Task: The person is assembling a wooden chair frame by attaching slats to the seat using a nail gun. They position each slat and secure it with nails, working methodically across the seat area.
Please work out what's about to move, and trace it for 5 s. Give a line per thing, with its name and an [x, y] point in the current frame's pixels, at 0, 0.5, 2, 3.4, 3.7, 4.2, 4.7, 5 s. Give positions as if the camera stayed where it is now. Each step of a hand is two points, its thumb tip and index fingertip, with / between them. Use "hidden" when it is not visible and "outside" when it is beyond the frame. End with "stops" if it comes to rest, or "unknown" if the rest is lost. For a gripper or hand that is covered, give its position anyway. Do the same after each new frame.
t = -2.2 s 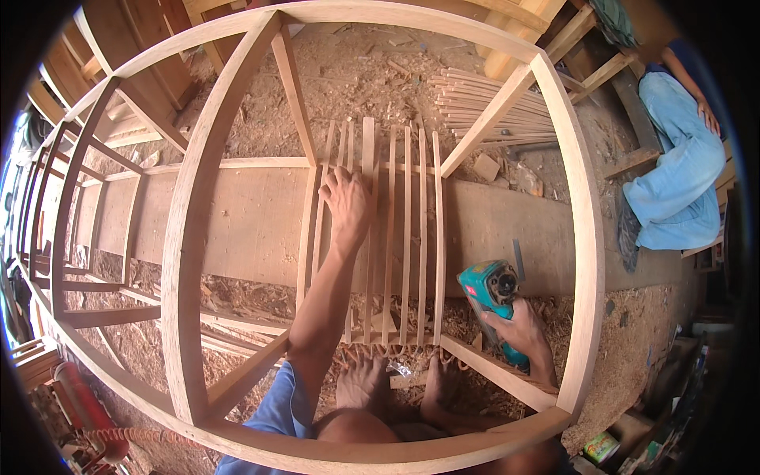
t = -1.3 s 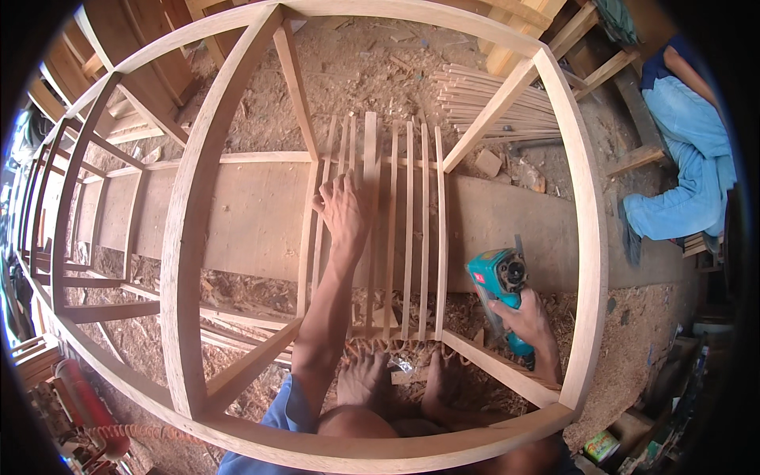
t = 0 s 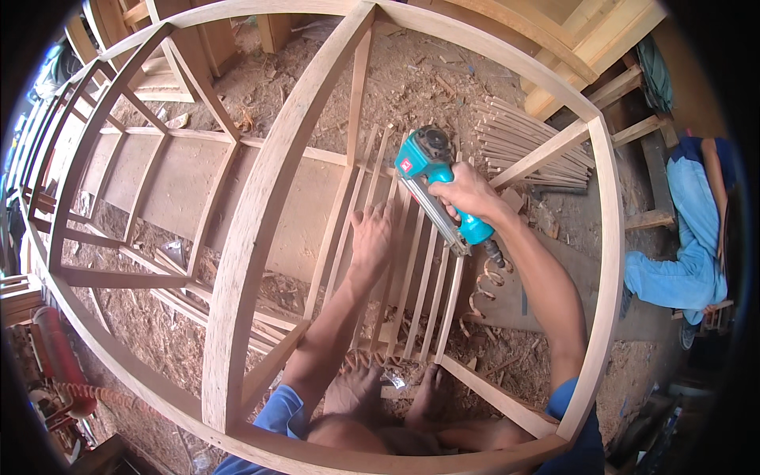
teal pneumatic nail gun: [436, 178] [427, 169] [516, 280] [504, 314] [503, 316] [500, 314] [493, 314] [492, 314]
short wooden spacer block: [400, 190] [401, 190] [404, 168] [386, 156] [384, 164] stops
left hand: [387, 228]/[387, 199] [390, 229]/[389, 200] [409, 178]/[399, 165] [396, 119]/[385, 118] [392, 132]/[383, 131] [372, 183]/[368, 174] [380, 181]/[375, 176] [376, 180]/[369, 180]
right hand: [433, 188]/[440, 200] [427, 179]/[438, 192] [504, 297]/[512, 288] [494, 329]/[502, 323] [494, 330]/[504, 322] [487, 329]/[496, 326] [484, 328]/[494, 319] [481, 328]/[492, 318]

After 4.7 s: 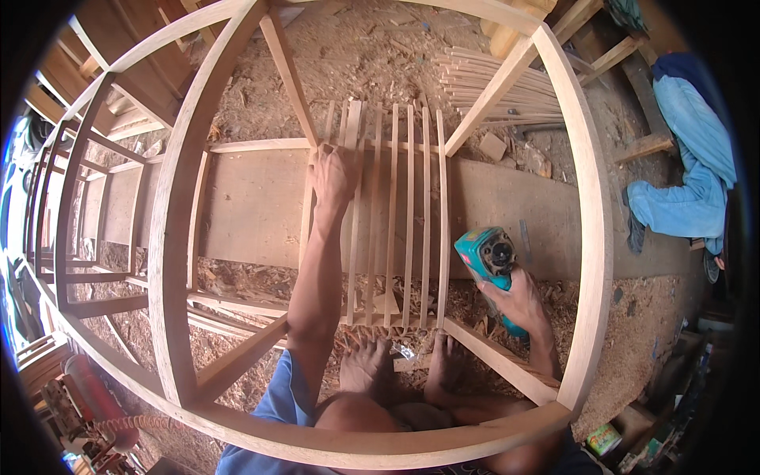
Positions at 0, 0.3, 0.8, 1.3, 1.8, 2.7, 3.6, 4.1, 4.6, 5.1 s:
teal pneumatic nail gun: [490, 267] [489, 268] [491, 267] [423, 138] [368, 128] [374, 132] [508, 292] [496, 286] stops
short wooden spacer block: [350, 144] [352, 142] [353, 144] [355, 142] [357, 168] [357, 162] [353, 129] [319, 119] [321, 124] [334, 128]
left hand: [349, 155]/[344, 151] [344, 155]/[339, 157] [345, 167]/[345, 166] [358, 172]/[346, 166] [351, 180]/[344, 160] [349, 176]/[344, 165] [357, 113]/[350, 117] [326, 101]/[311, 104] [322, 98]/[311, 101] [339, 111]/[332, 116]
right hand: [482, 284]/[493, 272] [479, 284]/[491, 272] [483, 283]/[494, 274] [421, 153]/[435, 164] [372, 139]/[384, 144] [375, 146]/[395, 151] [498, 306]/[510, 300] [485, 300]/[498, 290] stops

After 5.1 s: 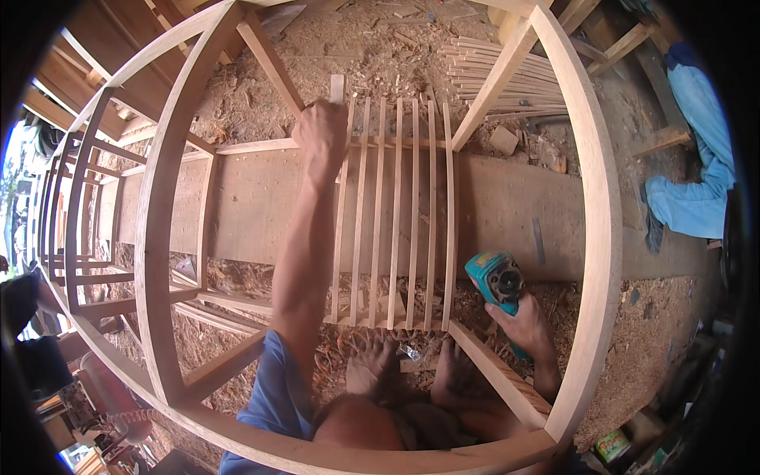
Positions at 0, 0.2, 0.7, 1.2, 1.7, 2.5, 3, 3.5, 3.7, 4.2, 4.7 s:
teal pneumatic nail gun: [499, 290] [498, 290] [498, 292] [511, 271] [408, 142] [357, 116] [356, 121] [360, 146] [355, 149] [356, 139] [367, 140]
short wooden spacer block: [337, 126] [338, 133] [337, 139] [340, 139] [342, 138] [344, 158] [350, 164] hidden hidden hidden hidden
left hand: [341, 109]/[335, 114] [338, 110]/[334, 117] [347, 133]/[336, 140] [335, 178]/[334, 170] [339, 182]/[336, 168] [346, 187]/[341, 174] [338, 191]/[339, 181] [341, 175]/[339, 172] stops
right hand: [488, 306]/[501, 294] [489, 307]/[502, 294] [489, 310]/[502, 296] [505, 287]/[516, 284] [409, 155]/[425, 161] [352, 127]/[362, 130] [344, 134]/[354, 135] [335, 127]/[340, 136] [329, 129]/[339, 138] [336, 125]/[346, 134] [346, 131]/[349, 133]

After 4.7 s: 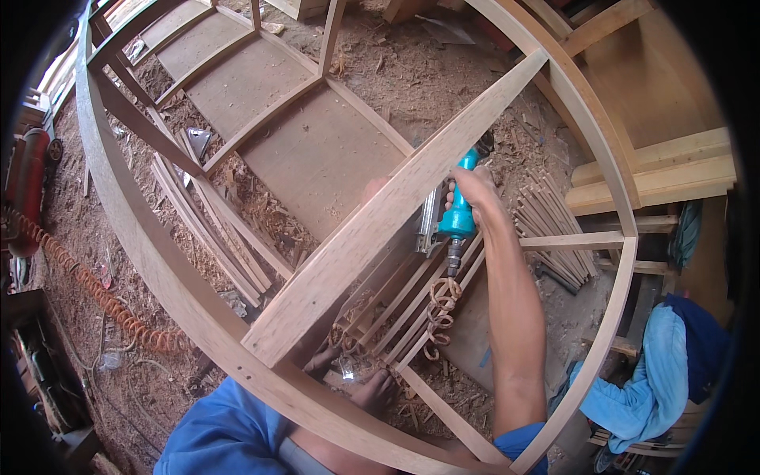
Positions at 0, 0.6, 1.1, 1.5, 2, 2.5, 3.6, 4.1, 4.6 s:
teal pneumatic nail gun: [457, 194] [502, 346] [465, 423] [454, 421] [392, 451] [377, 457] [384, 379] [385, 369] [385, 369]
short wooden spacer block: hidden [433, 169] [438, 156] [529, 170] [300, 328] hidden hidden hidden hidden
left hand: [407, 193]/[405, 187] [435, 171]/[431, 168] [450, 145]/[447, 141] [538, 166]/[544, 149] [372, 376]/[390, 363] [224, 392]/[234, 382] [210, 265]/[211, 247] [211, 257]/[212, 248] [210, 257]/[211, 247]
right hand: [451, 174]/[449, 176] [489, 350]/[488, 357] [457, 417]/[453, 420] [443, 426]/[438, 424] [402, 437]/[393, 432] [367, 459]/[364, 456] [373, 384]/[375, 395] [374, 372]/[377, 379] [375, 374]/[377, 384]

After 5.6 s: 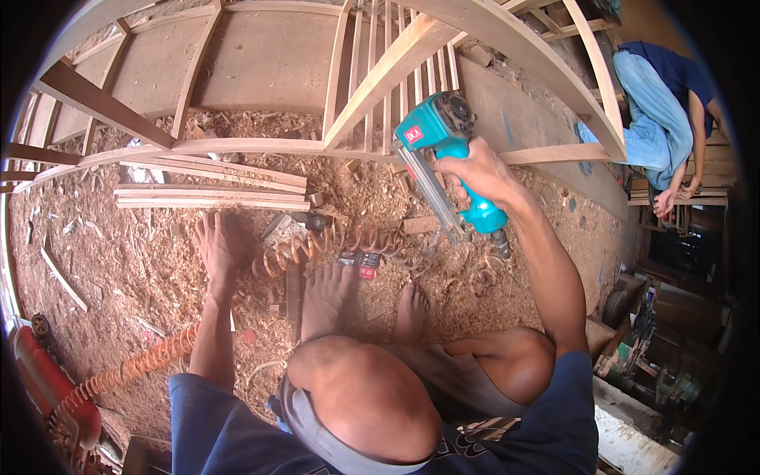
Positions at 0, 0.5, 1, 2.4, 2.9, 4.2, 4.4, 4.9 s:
teal pneumatic nail gun: [444, 152] [442, 152] [445, 146] [413, 143] [409, 141] [469, 161] stops
right hand: [439, 165]/[448, 170] [438, 165]/[452, 176] [440, 161]/[449, 169] [409, 154]/[421, 161] [402, 151]/[415, 155] [466, 174]/[478, 189] [465, 173]/[475, 182] [466, 172]/[472, 177]

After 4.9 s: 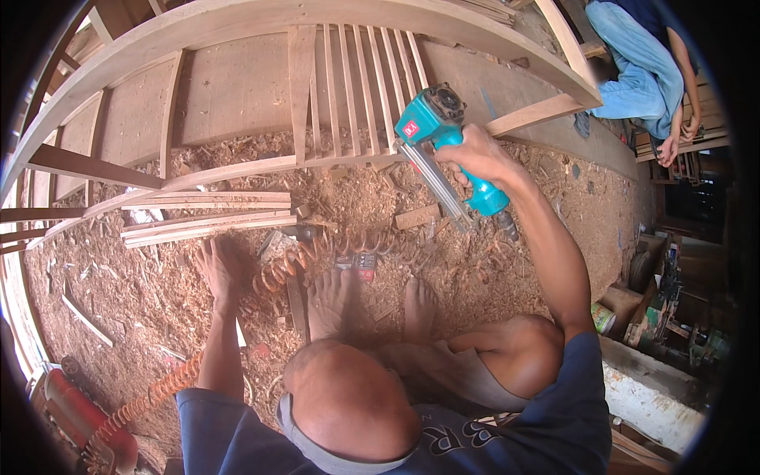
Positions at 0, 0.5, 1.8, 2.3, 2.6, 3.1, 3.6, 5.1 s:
teal pneumatic nail gun: [441, 142] [460, 140] [467, 147] [483, 156] [476, 158] [473, 158] [472, 158] [472, 151]
right hand: [441, 157]/[448, 161] [457, 155]/[466, 161] [461, 159]/[467, 162] [477, 166]/[483, 171] [469, 167]/[478, 172] [470, 168]/[478, 172] [468, 169]/[477, 171] [466, 158]/[478, 170]

